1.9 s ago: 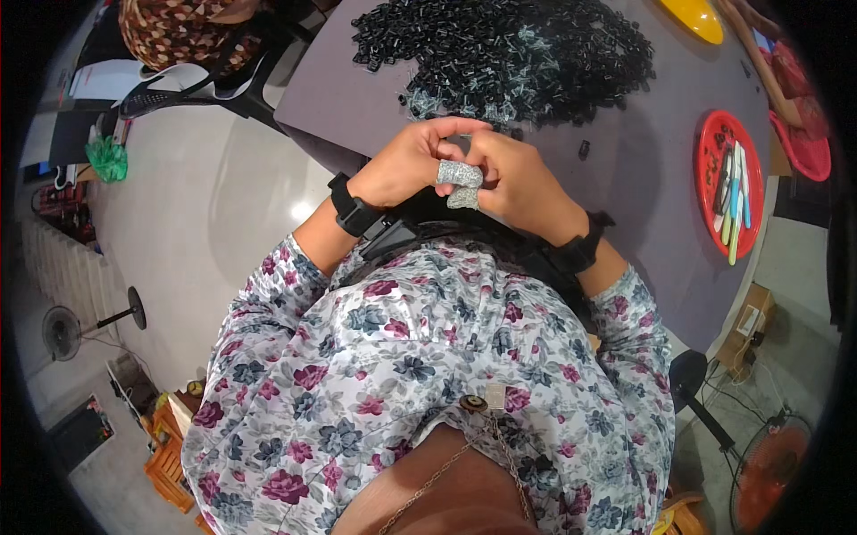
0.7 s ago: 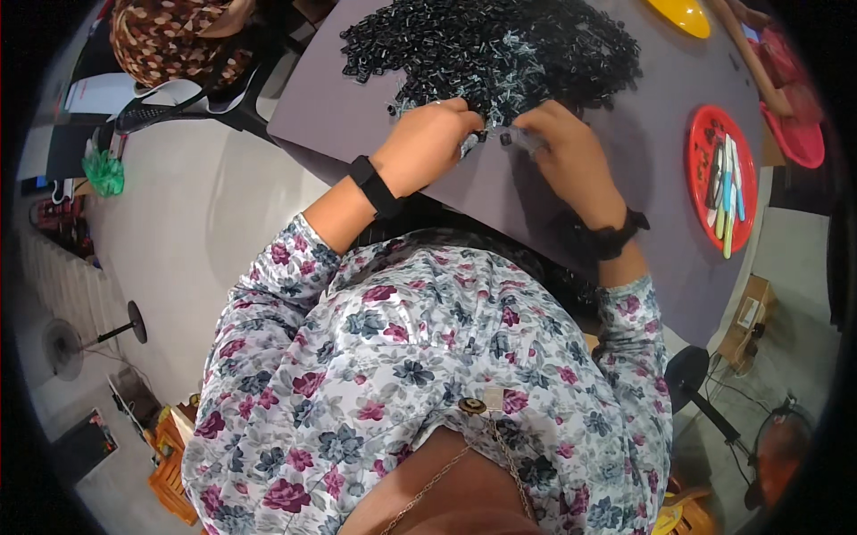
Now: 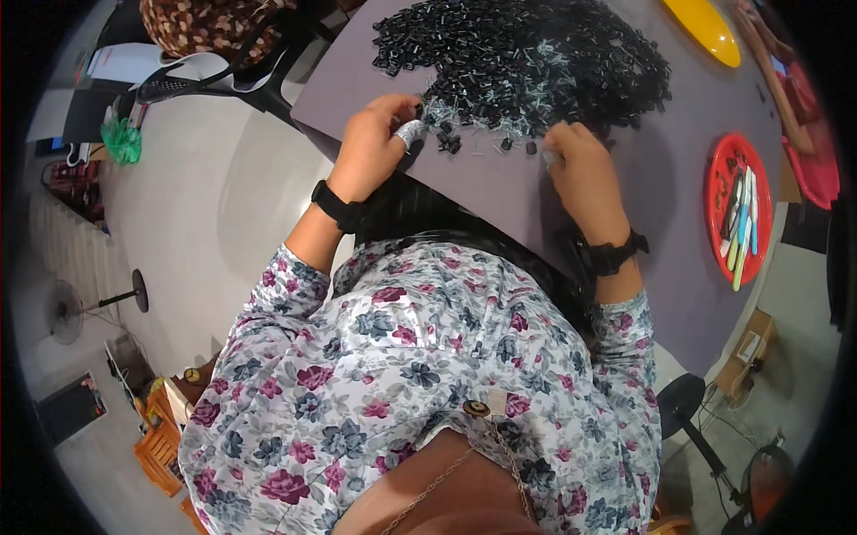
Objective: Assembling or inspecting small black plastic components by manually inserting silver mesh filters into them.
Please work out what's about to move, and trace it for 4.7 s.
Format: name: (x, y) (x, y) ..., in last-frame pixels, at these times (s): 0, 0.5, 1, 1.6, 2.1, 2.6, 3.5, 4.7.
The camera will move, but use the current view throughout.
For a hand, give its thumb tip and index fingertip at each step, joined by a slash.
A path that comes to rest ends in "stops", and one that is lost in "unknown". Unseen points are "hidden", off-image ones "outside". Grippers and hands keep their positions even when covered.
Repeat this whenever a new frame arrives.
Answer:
small black plastic clip: hidden hidden hidden hidden (502, 137) (498, 143) (451, 115) (485, 117)
left hand: (412, 125)/(419, 103) (413, 142)/(436, 121) (444, 141)/(473, 121) (451, 127)/(470, 112) (487, 137)/(500, 135) (486, 151)/(499, 151) (433, 113)/(448, 117) (473, 121)/(480, 122)
right hand: (562, 153)/(556, 145) (557, 154)/(561, 137) (564, 145)/(560, 127) (554, 136)/(551, 120) (523, 154)/(513, 138) (517, 165)/(506, 141) (494, 161)/(480, 145) (503, 128)/(482, 109)

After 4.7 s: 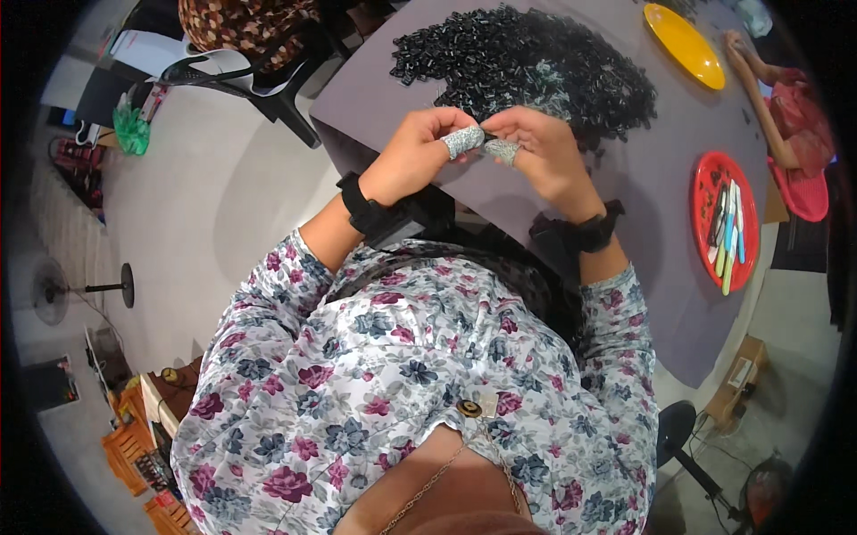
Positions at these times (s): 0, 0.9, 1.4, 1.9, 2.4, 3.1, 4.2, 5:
small black plastic clip: hidden hidden hidden hidden hidden hidden (500, 130) (513, 143)
left hand: (474, 139)/(481, 140) (475, 141)/(486, 144) (480, 135)/(487, 148) (450, 128)/(469, 111) (449, 130)/(466, 120) (469, 155)/(490, 147) (476, 136)/(491, 132) (497, 154)/(506, 149)
right hand: (502, 146)/(483, 127) (485, 159)/(495, 141) (500, 163)/(511, 150) (600, 171)/(600, 161) (520, 152)/(508, 142) (517, 146)/(509, 135) (535, 165)/(533, 155) (531, 159)/(522, 138)

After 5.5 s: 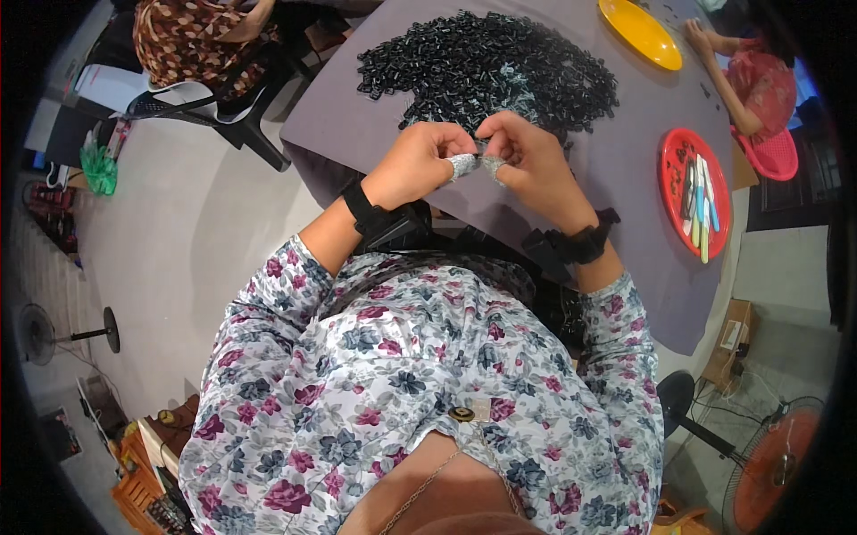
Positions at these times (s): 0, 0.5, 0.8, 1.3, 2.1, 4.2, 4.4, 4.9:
small black plastic clip: (479, 148) (484, 149) (489, 136) (474, 150) (442, 150) (476, 151) (475, 156) (477, 161)
left hand: (467, 166)/(473, 161) (469, 167)/(475, 163) (468, 153)/(479, 146) (451, 163)/(471, 157) (430, 147)/(436, 145) (460, 153)/(467, 150) (464, 160)/(471, 156) (459, 166)/(471, 158)
right hand: (497, 166)/(484, 141) (499, 167)/(488, 138) (499, 160)/(486, 127) (488, 160)/(477, 140) (470, 125)/(465, 120) (491, 153)/(482, 145) (494, 163)/(483, 152) (486, 170)/(482, 163)

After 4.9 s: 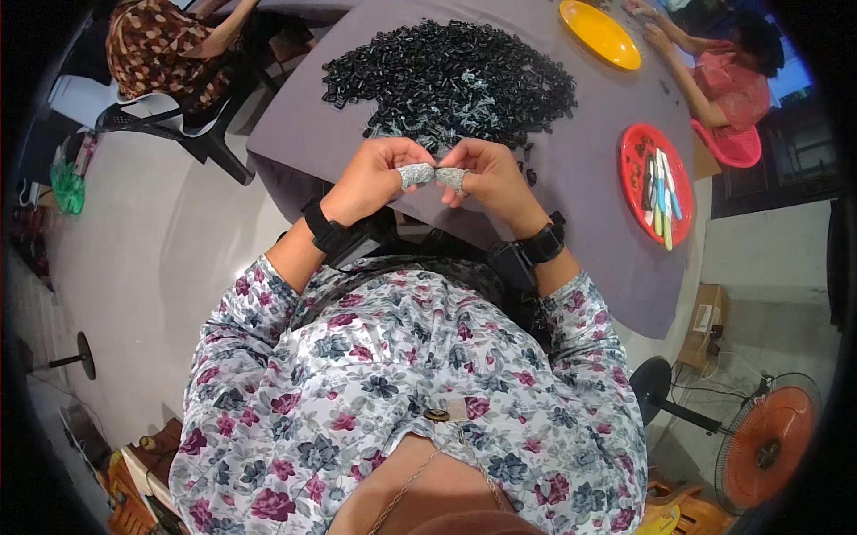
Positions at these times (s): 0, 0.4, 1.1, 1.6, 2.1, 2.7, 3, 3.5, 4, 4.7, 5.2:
left hand: (419, 173)/(431, 165) (421, 163)/(430, 157) (417, 177)/(434, 157) (419, 211)/(448, 181) (413, 172)/(428, 156) (455, 170)/(477, 163) (469, 159)/(494, 152) (454, 160)/(459, 156) (418, 174)/(429, 165) (423, 172)/(437, 167) (425, 172)/(436, 168)
right hand: (446, 176)/(442, 169) (443, 177)/(438, 166) (440, 189)/(431, 170) (430, 222)/(439, 211) (537, 185)/(544, 173) (529, 184)/(512, 167) (519, 170)/(508, 155) (527, 168)/(516, 155) (521, 165)/(508, 153) (503, 162)/(490, 155) (506, 167)/(491, 153)

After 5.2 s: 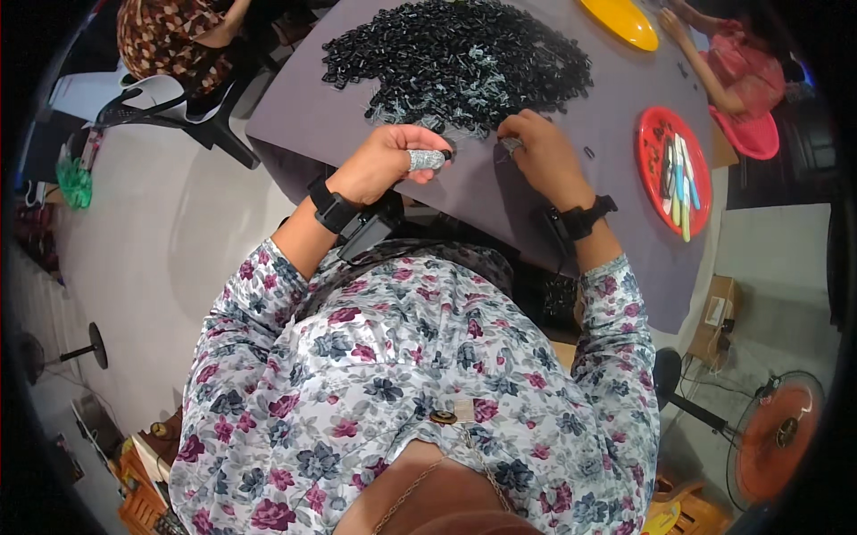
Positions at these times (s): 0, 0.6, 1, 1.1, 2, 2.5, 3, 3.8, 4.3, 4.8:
small black plastic clip: (447, 155) (443, 157) hidden hidden hidden (473, 163) (465, 157) (468, 151) (475, 131) (475, 137)
left hand: (435, 153)/(446, 149) (430, 157)/(444, 151) (455, 162)/(466, 154) (467, 154)/(480, 145) (498, 139)/(507, 131) (457, 158)/(468, 154) (450, 147)/(459, 144) (451, 149)/(463, 147) (459, 129)/(468, 128) (460, 130)/(472, 129)
right hand: (520, 148)/(505, 134) (532, 154)/(519, 139) (521, 142)/(517, 131) (525, 146)/(523, 135) (536, 163)/(530, 147) (489, 172)/(483, 156) (474, 168)/(472, 153) (477, 161)/(472, 143) (492, 143)/(482, 127) (495, 145)/(485, 127)

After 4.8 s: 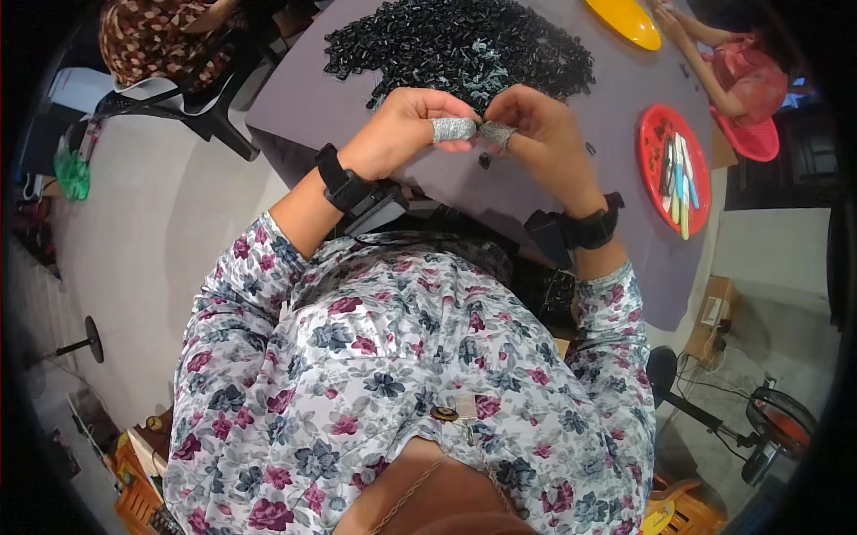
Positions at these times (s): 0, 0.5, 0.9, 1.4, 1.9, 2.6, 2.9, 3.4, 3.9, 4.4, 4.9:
small black plastic clip: (478, 128) (457, 164) (439, 134) (439, 135) (440, 134) (439, 134) (436, 133) (436, 132) (439, 133) (455, 133) (466, 144)
left hand: (463, 121)/(475, 120) (440, 161)/(451, 160) (423, 128)/(434, 127) (425, 129)/(433, 128) (425, 131)/(435, 129) (424, 130)/(434, 128) (422, 129)/(432, 127) (422, 129)/(432, 126) (424, 131)/(434, 129) (439, 128)/(449, 123) (451, 140)/(461, 136)
right hand: (498, 137)/(489, 118) (471, 174)/(465, 155) (479, 115)/(462, 97) (503, 115)/(487, 101) (494, 113)/(477, 102) (486, 111)/(471, 100) (467, 115)/(452, 104) (489, 119)/(473, 103) (477, 125)/(463, 109) (483, 147)/(466, 127) (491, 159)/(474, 142)

